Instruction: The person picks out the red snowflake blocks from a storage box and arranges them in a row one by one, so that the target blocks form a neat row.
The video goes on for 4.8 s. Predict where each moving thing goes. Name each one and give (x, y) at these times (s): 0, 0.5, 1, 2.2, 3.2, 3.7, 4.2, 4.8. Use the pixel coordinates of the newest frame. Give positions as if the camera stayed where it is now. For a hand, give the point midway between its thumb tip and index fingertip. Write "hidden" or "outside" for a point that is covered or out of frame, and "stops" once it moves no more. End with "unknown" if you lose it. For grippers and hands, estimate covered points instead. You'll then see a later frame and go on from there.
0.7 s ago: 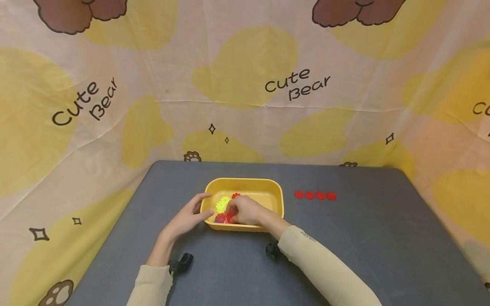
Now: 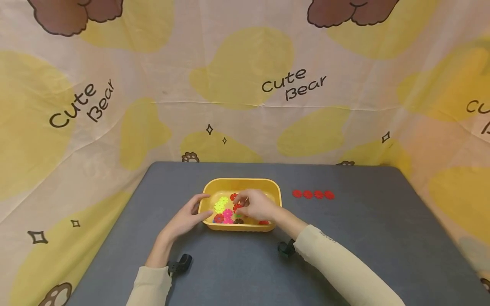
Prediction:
red snowflake block: (238, 207) (257, 207) (288, 202) (341, 194) stops
right hand: (232, 211) (252, 210) (285, 204) (336, 194) (326, 186) (300, 187) (264, 194) (229, 205)

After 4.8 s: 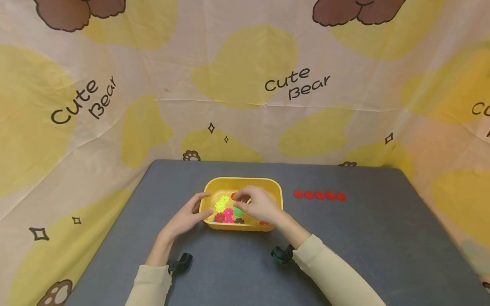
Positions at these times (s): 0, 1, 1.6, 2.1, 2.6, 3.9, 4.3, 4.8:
red snowflake block: (220, 218) (219, 217) (223, 214) (229, 209) (245, 205) (332, 191) (347, 192) (352, 196)
right hand: (230, 204) (214, 217) (218, 217) (222, 212) (239, 209) (326, 191) (343, 191) (347, 195)

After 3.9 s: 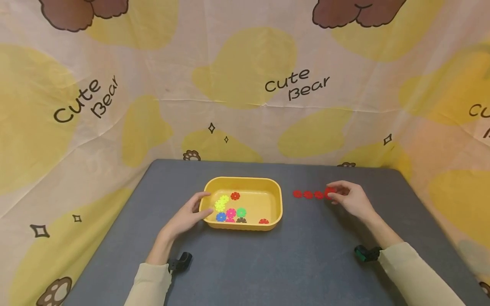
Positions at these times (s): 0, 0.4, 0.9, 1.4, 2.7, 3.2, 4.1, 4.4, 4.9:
red snowflake block: (331, 191) (346, 192) (351, 196) stops
red snowflake block: (263, 221) (263, 221) (263, 221) (263, 221) (263, 221) (263, 221) (262, 221) (256, 221) (247, 221)
right hand: (326, 191) (342, 191) (346, 196) (344, 188) (274, 195) (251, 206) (250, 219) (247, 221) (246, 221)

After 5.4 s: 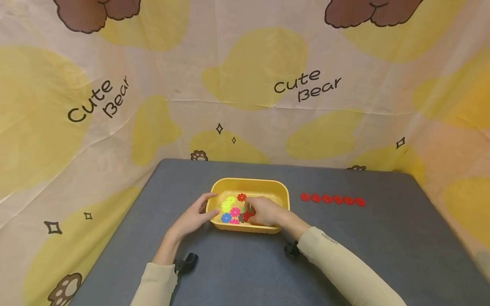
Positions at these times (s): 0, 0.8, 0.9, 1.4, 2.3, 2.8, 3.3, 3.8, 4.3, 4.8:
red snowflake block: (248, 217) (251, 206) (255, 209) (283, 209) (361, 193) (373, 201) stops
right hand: (244, 219) (244, 211) (248, 213) (276, 212) (353, 192) (366, 199) (368, 192) (338, 183) (299, 185) (272, 190)

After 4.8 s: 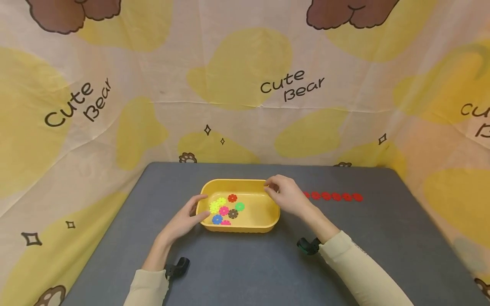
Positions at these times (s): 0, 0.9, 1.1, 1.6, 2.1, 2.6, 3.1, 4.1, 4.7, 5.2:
red snowflake block: (232, 198) (232, 198) (232, 198) (232, 197) (230, 203) (230, 205) (230, 202) (258, 194) (316, 191) (359, 186)
right hand: (261, 190) (231, 191) (228, 193) (227, 199) (227, 205) (226, 206) (226, 204) (255, 194) (314, 191) (357, 185)

